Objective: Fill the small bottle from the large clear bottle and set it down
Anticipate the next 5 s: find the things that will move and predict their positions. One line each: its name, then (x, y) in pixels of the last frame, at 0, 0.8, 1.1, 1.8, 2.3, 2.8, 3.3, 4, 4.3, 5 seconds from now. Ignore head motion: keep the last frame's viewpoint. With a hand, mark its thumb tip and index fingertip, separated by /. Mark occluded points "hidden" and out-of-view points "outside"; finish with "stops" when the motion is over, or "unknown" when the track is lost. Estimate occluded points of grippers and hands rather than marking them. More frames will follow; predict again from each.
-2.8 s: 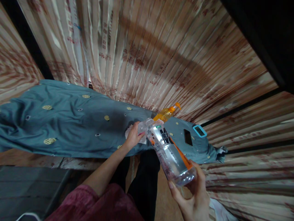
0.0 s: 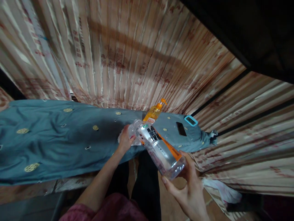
right hand: (164, 171)/(179, 152) (165, 171)/(179, 151) (166, 171)/(179, 151) (166, 170)/(179, 151) (167, 170)/(180, 151) (165, 172)/(180, 150) (166, 171)/(179, 149) (168, 170)/(181, 149) (168, 170)/(182, 148) (171, 165)/(172, 155)

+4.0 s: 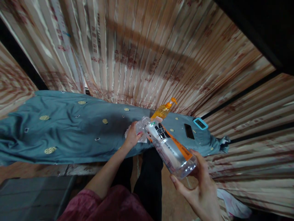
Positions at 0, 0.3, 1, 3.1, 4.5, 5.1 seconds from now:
large clear bottle with orange and silver label: (170, 149) (170, 149) (168, 149) hidden (108, 122) (108, 122)
small black cap: hidden hidden hidden (154, 131) (145, 121) (146, 119)
right hand: (174, 170)/(190, 151) (174, 170)/(191, 150) (177, 166)/(178, 156) (147, 133)/(150, 129) (141, 126)/(141, 120) (140, 126)/(142, 120)

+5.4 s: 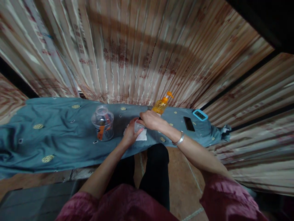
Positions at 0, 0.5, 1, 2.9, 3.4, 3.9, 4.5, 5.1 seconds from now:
white screw cap: hidden hidden (163, 119) hidden hidden hidden (104, 112) (104, 112)
left hand: (143, 128)/(138, 119) (141, 133)/(134, 118) (108, 134)/(86, 121) (117, 126)/(104, 114) (114, 124)/(100, 112) unknown
right hand: (137, 125)/(138, 119) (155, 129)/(158, 124) (157, 122)/(160, 118) unknown

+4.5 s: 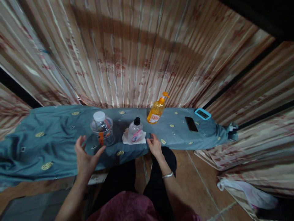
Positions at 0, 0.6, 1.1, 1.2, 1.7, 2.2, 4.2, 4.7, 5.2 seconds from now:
small black cap: (137, 121) (134, 121) (136, 121) (135, 120) (135, 121) (136, 122) (139, 122) (136, 122) (128, 118)
white paper tissue: (136, 139) (138, 140) (143, 117) (135, 114) (137, 134) hidden hidden (139, 126) (142, 137)
left hand: (106, 145)/(85, 135) (138, 132)/(133, 124) (138, 132)/(133, 124) (137, 134)/(133, 124) (138, 132)/(132, 124) (136, 137)/(130, 125) (135, 144)/(133, 131) (139, 136)/(134, 125) (134, 130)/(127, 123)
right hand: (144, 138)/(147, 134) (137, 134)/(140, 132) (149, 122)/(148, 120) (138, 120)/(138, 118) (135, 128)/(136, 127) (135, 125)/(136, 123) unknown

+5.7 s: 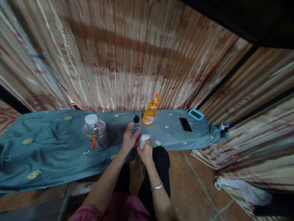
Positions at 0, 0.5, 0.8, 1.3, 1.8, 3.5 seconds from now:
small clear bottle with pink label: (135, 130) (146, 128) (151, 124) stops
small black cap: (136, 119) (148, 118) (153, 115) stops
white screw cap: (91, 119) (91, 119) (91, 119) (91, 119) (91, 119) (95, 124)
white paper tissue: (144, 140) (152, 137) (156, 135) (158, 133) (145, 140) (99, 119)
left hand: (138, 130)/(134, 123) (149, 134)/(142, 123) (153, 132)/(147, 121) (152, 132)/(148, 122) (126, 150)/(125, 140) (104, 138)/(86, 126)
right hand: (135, 142)/(139, 138) (142, 135)/(144, 130) (147, 130)/(149, 127) (152, 128)/(154, 125) (141, 137)/(143, 132) (90, 110)/(88, 112)

